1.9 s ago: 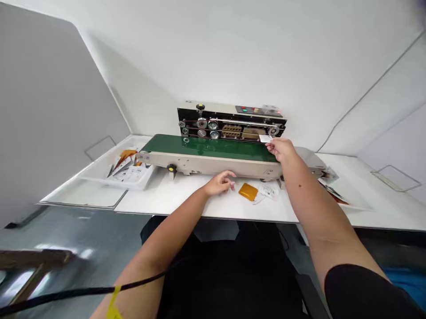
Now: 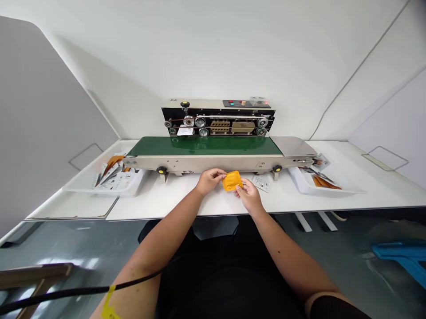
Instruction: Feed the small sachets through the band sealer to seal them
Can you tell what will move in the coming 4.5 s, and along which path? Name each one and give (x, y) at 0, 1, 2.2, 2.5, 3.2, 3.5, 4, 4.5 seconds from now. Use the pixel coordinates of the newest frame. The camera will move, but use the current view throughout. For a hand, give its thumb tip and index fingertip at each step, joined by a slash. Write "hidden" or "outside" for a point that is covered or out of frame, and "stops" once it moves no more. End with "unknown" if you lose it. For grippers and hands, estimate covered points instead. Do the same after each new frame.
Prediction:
orange sachet: (232, 182) (233, 188) (264, 132) (270, 132) (227, 133) stops
white sachet: (246, 192) (246, 192) (246, 192) (246, 192) (246, 192) (247, 191) (241, 191) (233, 190)
left hand: (227, 176)/(226, 175) (228, 182)/(228, 179) (226, 180)/(224, 177) (226, 180)/(224, 177) (227, 181)/(225, 181) (226, 182)/(225, 183) (230, 188)/(232, 181) (232, 184)/(233, 180)
right hand: (236, 186)/(237, 181) (241, 185)/(238, 178) (270, 135)/(272, 132) (277, 134)/(276, 132) (262, 153)/(260, 148) (244, 194)/(247, 182) (257, 186)/(250, 181) (237, 183)/(235, 183)

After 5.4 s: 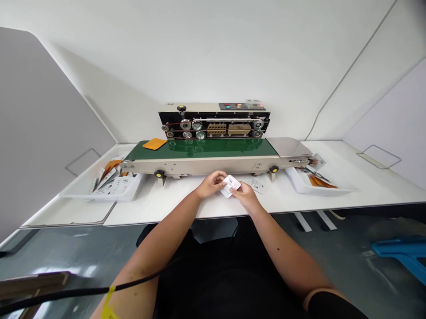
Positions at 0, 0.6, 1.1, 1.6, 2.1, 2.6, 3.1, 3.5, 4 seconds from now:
white sachet: (230, 185) (275, 127) (250, 135) (223, 137) stops
white sachet: (258, 186) (258, 186) (258, 186) (258, 186) (254, 186) (234, 189) (233, 191) (233, 190) (235, 178)
right hand: (230, 188)/(230, 184) (278, 130)/(281, 127) (257, 136)/(259, 135) (264, 177)/(262, 176) (253, 189)/(254, 181) (234, 196)/(232, 182) (236, 193)/(234, 182) (243, 186)/(242, 185) (239, 181)/(238, 181)

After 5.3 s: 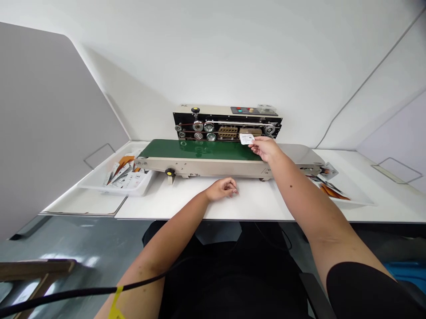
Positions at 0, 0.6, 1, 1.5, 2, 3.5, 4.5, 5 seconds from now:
white sachet: hidden (232, 145) (215, 144) (269, 126) (274, 139) (217, 136) stops
left hand: (238, 191)/(235, 188) (238, 191)/(235, 189) (238, 191)/(235, 191) (237, 192)/(235, 190) (237, 190)/(234, 190) (232, 183)/(230, 186) (239, 195)/(242, 182) (237, 187)/(236, 179)

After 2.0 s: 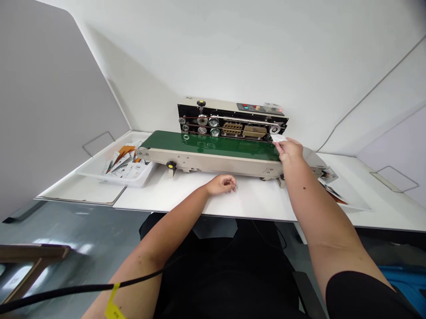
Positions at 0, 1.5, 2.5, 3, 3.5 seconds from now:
white sachet: (278, 138) (221, 131) (221, 131) (221, 131) hidden
orange sachet: hidden hidden (244, 186) (240, 183) (269, 156)
left hand: (237, 187)/(235, 187) (233, 180)/(231, 182) (239, 192)/(243, 180) (238, 185)/(237, 176) (239, 190)/(237, 183)
right hand: (278, 142)/(286, 137) (227, 185)/(225, 178) (251, 187)/(250, 185) (242, 189)/(241, 188) (276, 157)/(276, 158)

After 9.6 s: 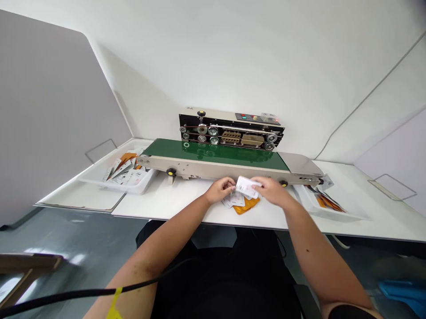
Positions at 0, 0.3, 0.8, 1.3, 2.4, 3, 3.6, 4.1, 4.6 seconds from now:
white sachet: (248, 187) (285, 146) (255, 145) (237, 145) (237, 145) (237, 145) (237, 145) hidden hidden
left hand: (236, 188)/(234, 186) (236, 189)/(234, 185) (236, 190)/(234, 187) (234, 211)/(240, 196) (231, 183)/(231, 184) (236, 190)/(236, 183) (236, 190)/(236, 185) (236, 191)/(234, 189) (236, 191)/(233, 187)
right hand: (255, 184)/(251, 180) (286, 150)/(286, 147) (259, 148)/(261, 146) (249, 191)/(246, 184) (242, 201)/(240, 190) (247, 193)/(245, 191) (238, 197)/(236, 189) (242, 194)/(240, 193) (245, 193)/(248, 192)

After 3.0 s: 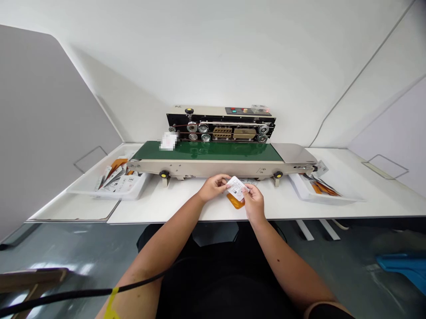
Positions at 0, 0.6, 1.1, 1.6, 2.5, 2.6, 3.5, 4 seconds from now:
white sachet: (236, 188) (231, 193) (233, 196) (235, 193) (272, 150) (281, 141) (276, 140) (274, 140)
left hand: (231, 187)/(232, 179) (231, 186)/(231, 182) (231, 188)/(229, 186) (231, 187)/(229, 184) (231, 186)/(228, 184) (231, 185)/(228, 184) (231, 187)/(228, 188) (231, 187)/(228, 188)
right hand: (243, 188)/(241, 187) (234, 193)/(232, 186) (237, 190)/(236, 189) (240, 188)/(244, 187) (273, 152)/(274, 151) (285, 138)/(286, 140) unknown

